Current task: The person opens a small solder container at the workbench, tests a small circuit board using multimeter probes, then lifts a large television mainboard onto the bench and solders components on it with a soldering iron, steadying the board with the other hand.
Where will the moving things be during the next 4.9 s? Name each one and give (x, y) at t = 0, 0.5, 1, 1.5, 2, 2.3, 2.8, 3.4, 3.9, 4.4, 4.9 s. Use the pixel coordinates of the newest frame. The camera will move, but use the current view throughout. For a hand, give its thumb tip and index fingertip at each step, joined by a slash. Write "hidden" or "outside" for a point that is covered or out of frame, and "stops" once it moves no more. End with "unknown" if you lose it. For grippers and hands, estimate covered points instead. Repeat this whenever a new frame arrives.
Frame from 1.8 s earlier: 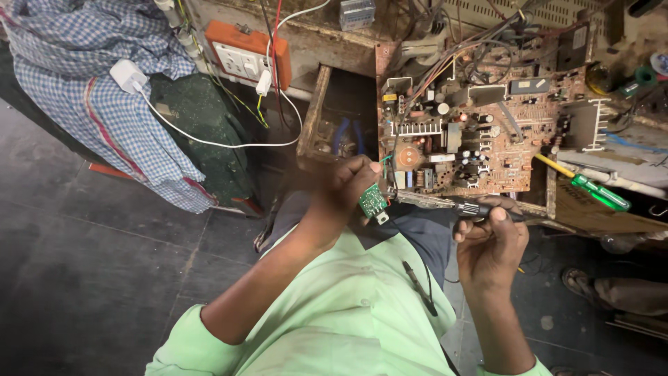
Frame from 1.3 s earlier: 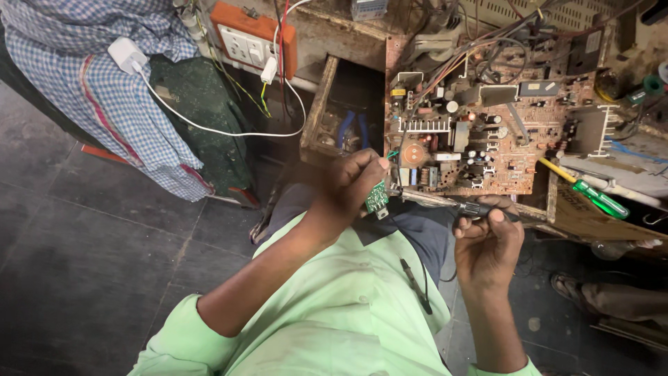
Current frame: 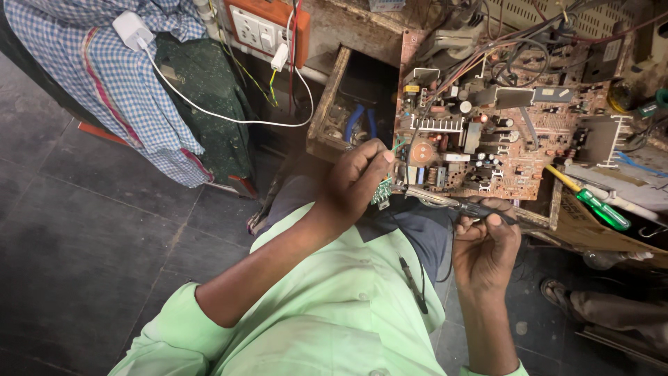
small green circuit module with wires: (382, 192) (381, 191) (380, 191) (367, 195) (356, 199) (337, 178) (301, 129) (337, 218) (354, 205) hidden hidden
black-handled soldering iron: (470, 209) (469, 209) (470, 209) (616, 232) outside hidden hidden hidden hidden hidden hidden
left hand: (388, 155)/(383, 175) (386, 152)/(381, 171) (385, 151)/(382, 169) (374, 161)/(386, 160) (359, 160)/(364, 175) (360, 151)/(352, 157) (332, 95)/(316, 94) (335, 213)/(341, 199) (349, 193)/(357, 187) (378, 209)/(386, 195) (400, 231)/(407, 218)
right hand: (495, 217)/(490, 204) (494, 217)/(489, 205) (494, 218)/(489, 204) (654, 252)/(633, 244) outside unknown

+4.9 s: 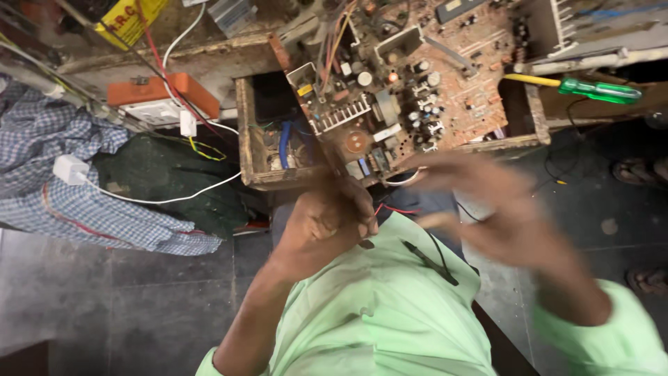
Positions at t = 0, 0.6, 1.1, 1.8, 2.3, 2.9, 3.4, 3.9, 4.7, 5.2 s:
small green circuit module with wires: hidden (336, 236) (341, 231) (342, 229) (351, 209) hidden hidden hidden hidden hidden
small round yellow solder flux tin: outside outside outside outside outside (511, 41) (476, 115) (396, 167) (396, 170) (392, 174)
left hand: (366, 232)/(365, 217) (374, 229)/(376, 227) (376, 216)/(376, 211) (383, 213)/(379, 219) (396, 188)/(396, 184) (393, 134)/(389, 138) (373, 147)/(370, 148) (365, 159)/(359, 151) (361, 168)/(356, 167) (363, 172)/(359, 176)
right hand: (415, 197)/(415, 170) (428, 222)/(410, 208) (388, 221)/(385, 215) (411, 197)/(407, 189) (414, 190)/(413, 183) outside (481, 130)/(522, 75) (395, 194)/(428, 134) (396, 198)/(424, 149) (394, 201)/(419, 152)

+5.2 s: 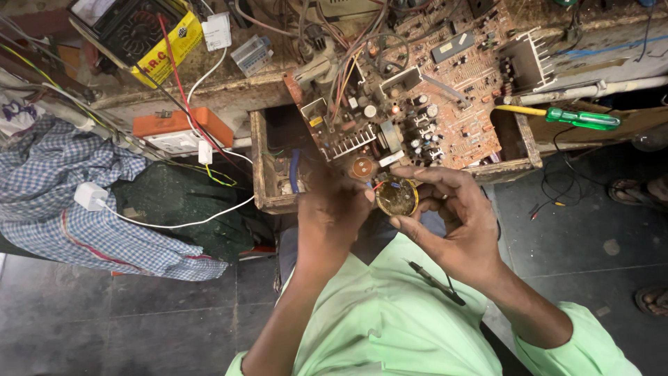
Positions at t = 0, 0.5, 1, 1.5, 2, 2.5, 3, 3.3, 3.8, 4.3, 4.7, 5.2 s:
large television mainboard: (410, 96) (410, 96) (410, 96) (414, 103) (471, 161) (483, 148) (482, 151) (480, 153) (467, 159) (475, 165) (476, 160) (387, 107)
small round yellow solder flux tin: (397, 196) (584, 2) (553, 2) (530, 3) stops
left hand: (370, 194)/(366, 198) (351, 196)/(352, 196) (350, 204)/(349, 190) (355, 196)/(351, 180) (353, 201)/(351, 199) (362, 204)/(364, 195) (361, 199)/(361, 202) (363, 198)/(363, 200) (364, 200)/(362, 201) (365, 198)/(362, 199) (345, 199)/(351, 181) (313, 210)/(316, 197)
right hand: (399, 222)/(422, 176) (574, 29)/outside (544, 16)/outside (536, 65)/(538, 70) (635, 133)/(629, 120) (655, 126)/(650, 120) (648, 134)/(654, 140) (644, 147)/(645, 149) (622, 131)/(624, 106) (644, 153)/(623, 144) (552, 196)/(612, 171) (264, 284)/(341, 188)

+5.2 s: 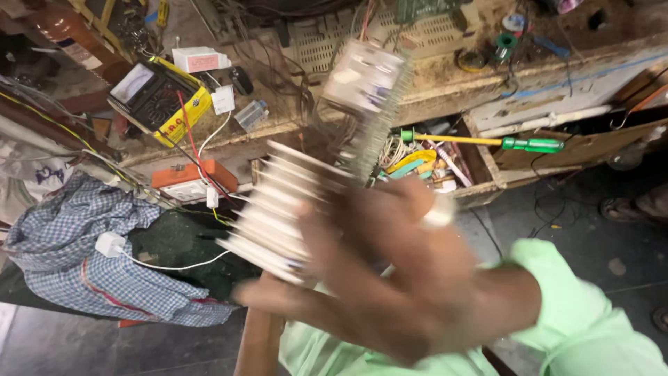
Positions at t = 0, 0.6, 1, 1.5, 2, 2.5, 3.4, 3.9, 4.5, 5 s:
large television mainboard: (360, 151) (259, 183) (313, 174) (326, 179) (327, 177) (328, 177) (322, 176) (301, 174) (288, 180) (288, 180)
small green circuit module with wires: hidden (363, 281) (383, 284) (391, 281) (394, 283) (395, 284) (391, 281) (378, 283) (368, 290) (368, 290)
left hand: (309, 247)/(311, 234) (326, 247)/(333, 235) (357, 248)/(365, 238) (364, 248)/(374, 238) (367, 247)/(379, 237) (365, 244)/(379, 235) (358, 236)/(372, 226) (342, 243)/(352, 240) (339, 238)/(351, 233) (338, 239)/(350, 232)
right hand: (251, 288)/(298, 213) (194, 198)/(171, 156) (374, 208)/(368, 199) (376, 241)/(360, 228) (381, 242)/(358, 229) (370, 257)/(360, 234) (391, 241)/(384, 229) outside unknown

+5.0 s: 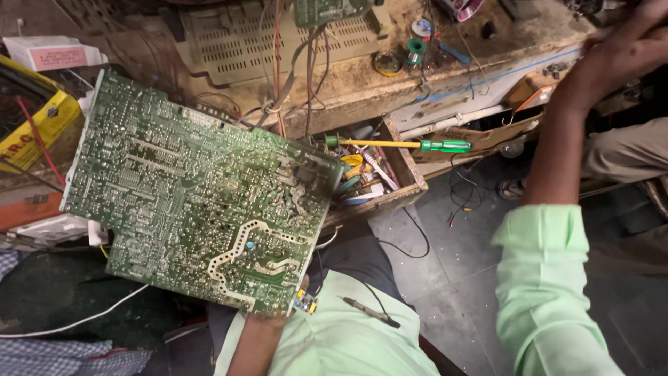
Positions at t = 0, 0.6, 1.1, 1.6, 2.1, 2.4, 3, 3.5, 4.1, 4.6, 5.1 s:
large television mainboard: (204, 195) (204, 193) (200, 192) (197, 191) (197, 192) (197, 192) (199, 192) (237, 187) (242, 183) stops
small green circuit module with wires: (306, 303) (309, 305) (307, 305) (305, 305) (305, 306) (305, 306) (307, 305) (323, 296) (325, 293) stops
black-handled soldering iron: (616, 19) (448, 45) (498, 45) (496, 65) (493, 67) (498, 67) (498, 70) (457, 132) (391, 233) (385, 234) (382, 245)
left hand: (269, 254)/(282, 245) (273, 252)/(286, 242) (271, 253)/(285, 241) (270, 254)/(284, 242) (271, 252)/(285, 237) (272, 252)/(286, 237) (272, 255)/(286, 239) (290, 246)/(302, 225) (325, 243)/(324, 212) (304, 237)/(316, 209) (313, 240)/(322, 212)
right hand: (636, 10)/(622, 15) (476, 43)/(476, 53) (539, 49)/(535, 48) (534, 58)/(528, 67) (532, 64)/(529, 63) (539, 64)/(541, 62) (537, 69)/(533, 72) (506, 118)/(502, 117) (422, 240)/(431, 220) (416, 243)/(424, 221) (405, 259)/(417, 237)

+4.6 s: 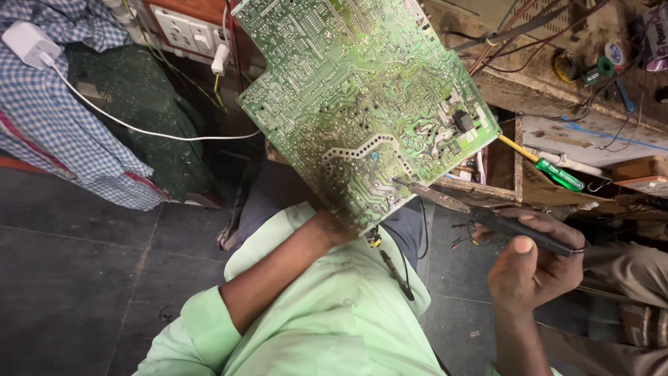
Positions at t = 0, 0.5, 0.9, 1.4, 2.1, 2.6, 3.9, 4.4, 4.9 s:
large television mainboard: (360, 101) (361, 102) (360, 101) (359, 102) (360, 101) (359, 101) (315, 83) (341, 100) (354, 104)
small green circuit module with wires: (373, 238) (374, 238) (373, 238) (373, 238) (374, 239) (373, 239) (347, 240) (358, 241) (368, 242)
black-handled soldering iron: (488, 218) (487, 226) (479, 235) (476, 238) (480, 232) (486, 220) outside hidden hidden
left hand: (386, 182)/(407, 164) (389, 189)/(407, 170) (391, 200)/(408, 182) (375, 183)/(399, 177) (380, 186)/(401, 175) (375, 174)/(401, 167) (329, 185)/(346, 186) (342, 181)/(360, 179) (357, 186)/(377, 181)
right hand: (526, 240)/(534, 227) (514, 248)/(525, 236) (501, 257)/(520, 244) (501, 267)/(517, 252) (505, 255)/(526, 241) (520, 236)/(533, 229) outside unknown

